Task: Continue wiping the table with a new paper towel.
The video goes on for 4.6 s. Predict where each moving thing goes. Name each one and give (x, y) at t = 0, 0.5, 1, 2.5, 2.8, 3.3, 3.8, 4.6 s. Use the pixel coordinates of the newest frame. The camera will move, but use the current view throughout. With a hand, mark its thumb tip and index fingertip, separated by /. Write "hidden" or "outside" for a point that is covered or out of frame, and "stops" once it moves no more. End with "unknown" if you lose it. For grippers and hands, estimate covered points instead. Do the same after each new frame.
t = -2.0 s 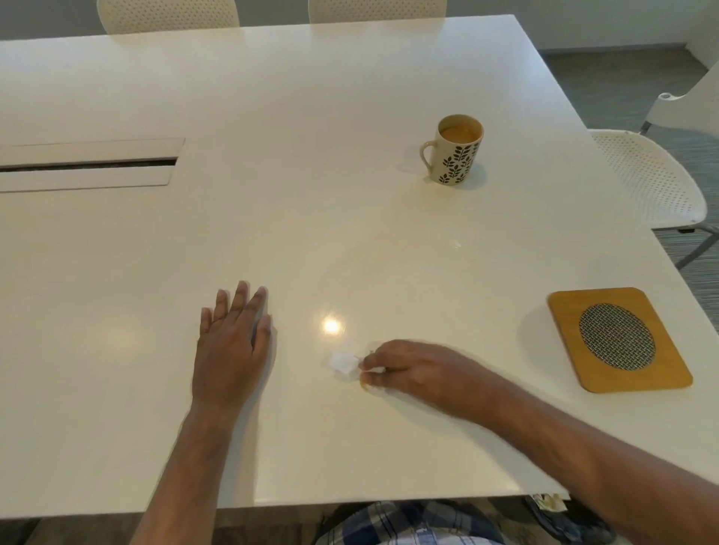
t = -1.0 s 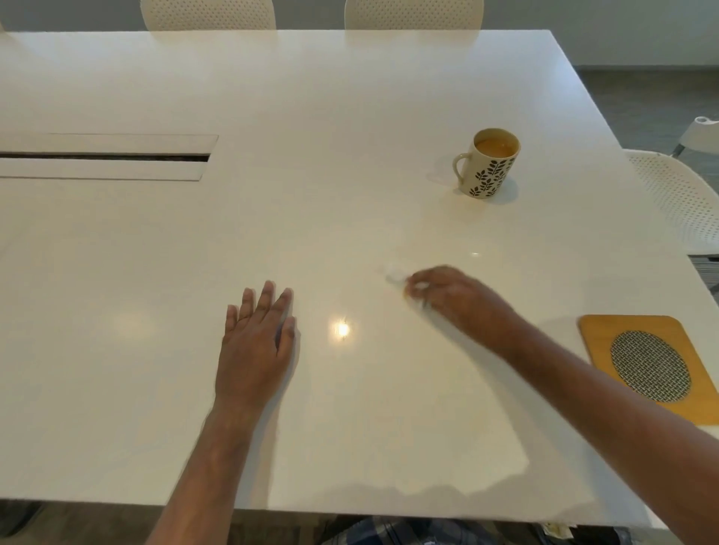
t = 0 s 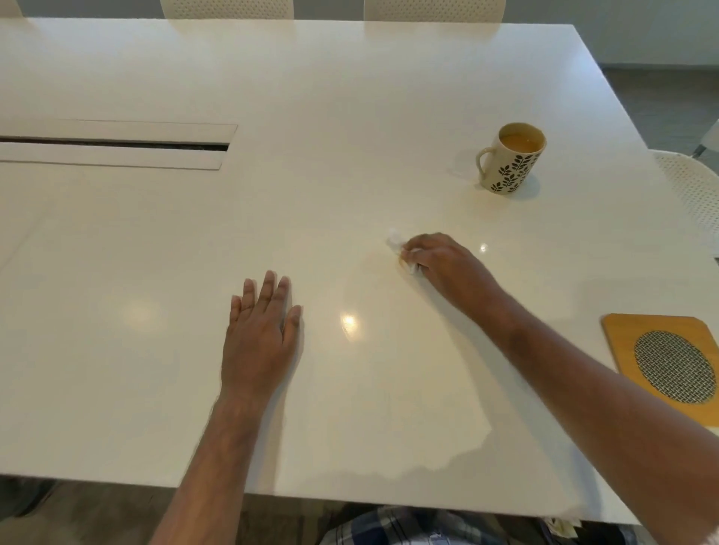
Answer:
stained white paper towel: (402, 247) (334, 364) (355, 309) (446, 316) (444, 415) (524, 335) (394, 423) (370, 262)
right hand: (418, 269)/(406, 264) (375, 370)/(350, 369) (373, 341)/(359, 335) (471, 345)/(455, 338) (480, 456)/(455, 438) (548, 379)/(532, 361) (435, 467)/(408, 439) (378, 286)/(369, 273)

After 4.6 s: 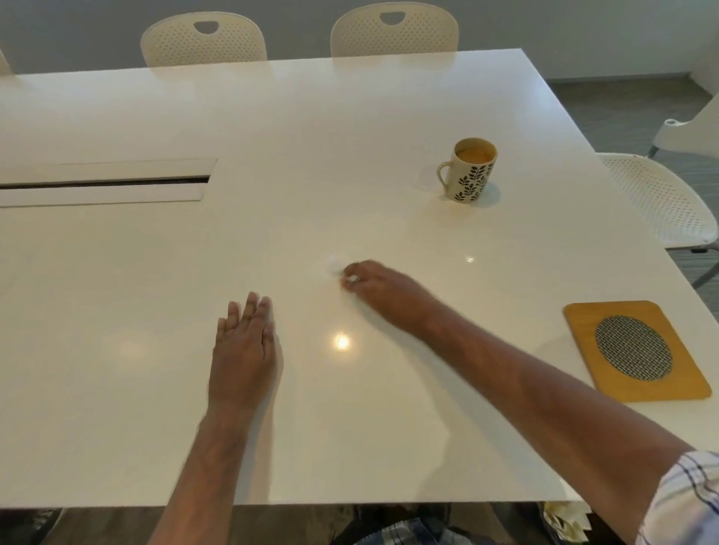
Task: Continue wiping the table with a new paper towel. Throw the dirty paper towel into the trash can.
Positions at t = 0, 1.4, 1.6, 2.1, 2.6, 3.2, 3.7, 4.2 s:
stained white paper towel: (344, 273) (389, 371) (358, 405) (454, 392) (572, 408) outside outside outside
left hand: (264, 329)/(264, 302) (264, 327)/(264, 303) (265, 325)/(263, 303) (284, 324)/(283, 298) (435, 341)/(439, 302) (678, 418)/(686, 369) outside outside
right hand: (352, 295)/(344, 284) (404, 402)/(388, 383) (386, 459)/(361, 435) (477, 442)/(460, 419) (584, 428)/(566, 416) outside outside outside

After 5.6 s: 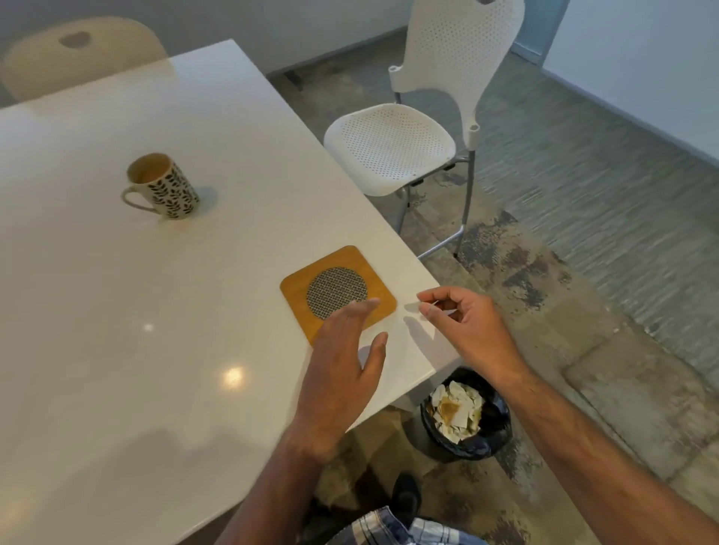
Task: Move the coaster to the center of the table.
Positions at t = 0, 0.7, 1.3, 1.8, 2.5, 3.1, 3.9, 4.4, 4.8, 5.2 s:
square wooden coaster with mesh center: (337, 293) (337, 294) (334, 293) (326, 289) (231, 320) (125, 373) (133, 367) (147, 369) (146, 372) (146, 375)
left hand: (383, 335)/(376, 298) (287, 305)/(290, 298) (281, 318)/(274, 302) (277, 315)/(262, 302) (171, 347)/(167, 327) (48, 402)/(45, 380) (61, 391)/(52, 373) (78, 390)/(67, 376) (86, 390)/(69, 375) (84, 389)/(69, 377)
right hand: (422, 305)/(421, 297) (361, 281)/(373, 262) (365, 285)/(373, 259) (359, 287)/(366, 256) (272, 294)/(269, 285) (161, 349)/(160, 336) (166, 346)/(162, 330) (184, 350)/(182, 331) (175, 358)/(177, 335) (172, 363)/(177, 339)

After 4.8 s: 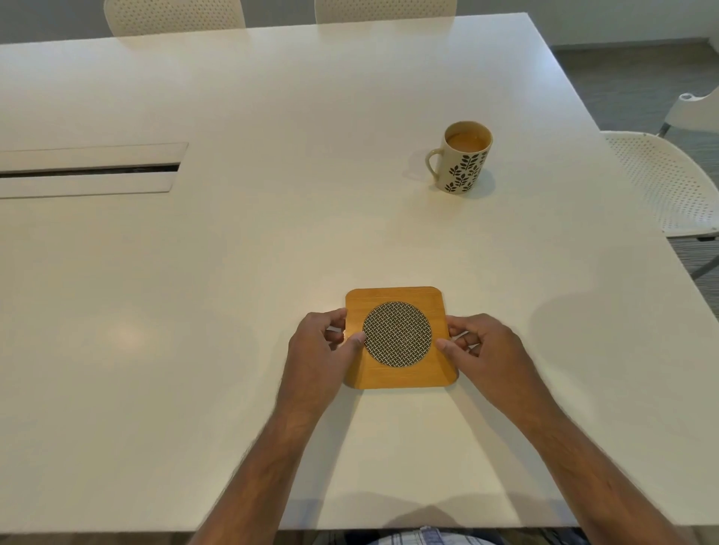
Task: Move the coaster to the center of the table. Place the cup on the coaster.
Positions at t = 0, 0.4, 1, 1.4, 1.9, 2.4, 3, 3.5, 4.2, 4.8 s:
left hand: (360, 330)/(342, 306) (359, 328)/(341, 308) (366, 382)/(341, 293) (367, 380)/(342, 293) (388, 277)/(381, 253) (428, 182)/(417, 165) (436, 148)/(428, 143) (435, 152)/(434, 163) (432, 150)/(438, 164) (431, 144)/(437, 159)
right hand: (440, 340)/(443, 317) (436, 344)/(440, 320) (430, 394)/(436, 286) (429, 391)/(436, 284) (442, 291)/(450, 252) (458, 224)/(467, 203) (462, 179)/(488, 149) (451, 175)/(475, 144) (454, 174)/(472, 140) (454, 171)/(475, 133)

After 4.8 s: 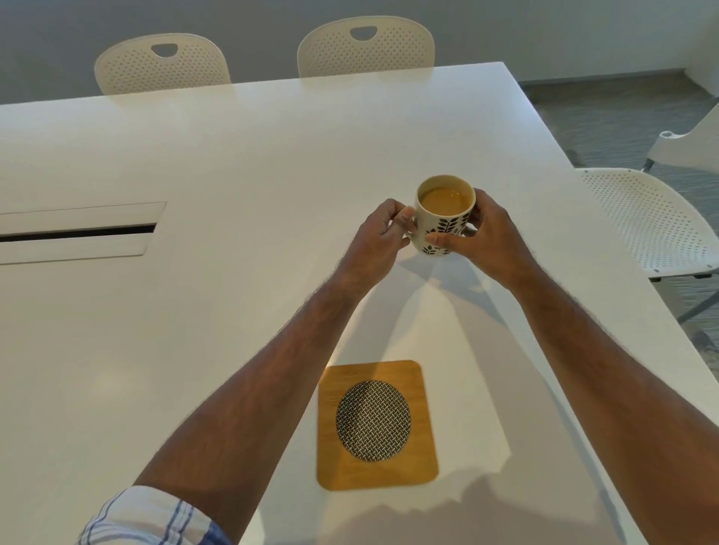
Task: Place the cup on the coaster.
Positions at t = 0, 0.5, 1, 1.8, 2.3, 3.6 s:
leaf-patterned mug of tea: (443, 215) (428, 250) (409, 304) (385, 385) (376, 409) (370, 416)
left hand: (404, 211)/(411, 225) (384, 245)/(391, 261) (361, 299)/(370, 313) (334, 377)/(347, 389) (324, 399)/(340, 413) (322, 411)/(329, 421)
right hand: (428, 238)/(449, 196) (415, 277)/(436, 224) (391, 337)/(418, 272) (362, 432)/(396, 345) (349, 454)/(389, 365) (359, 462)/(385, 375)

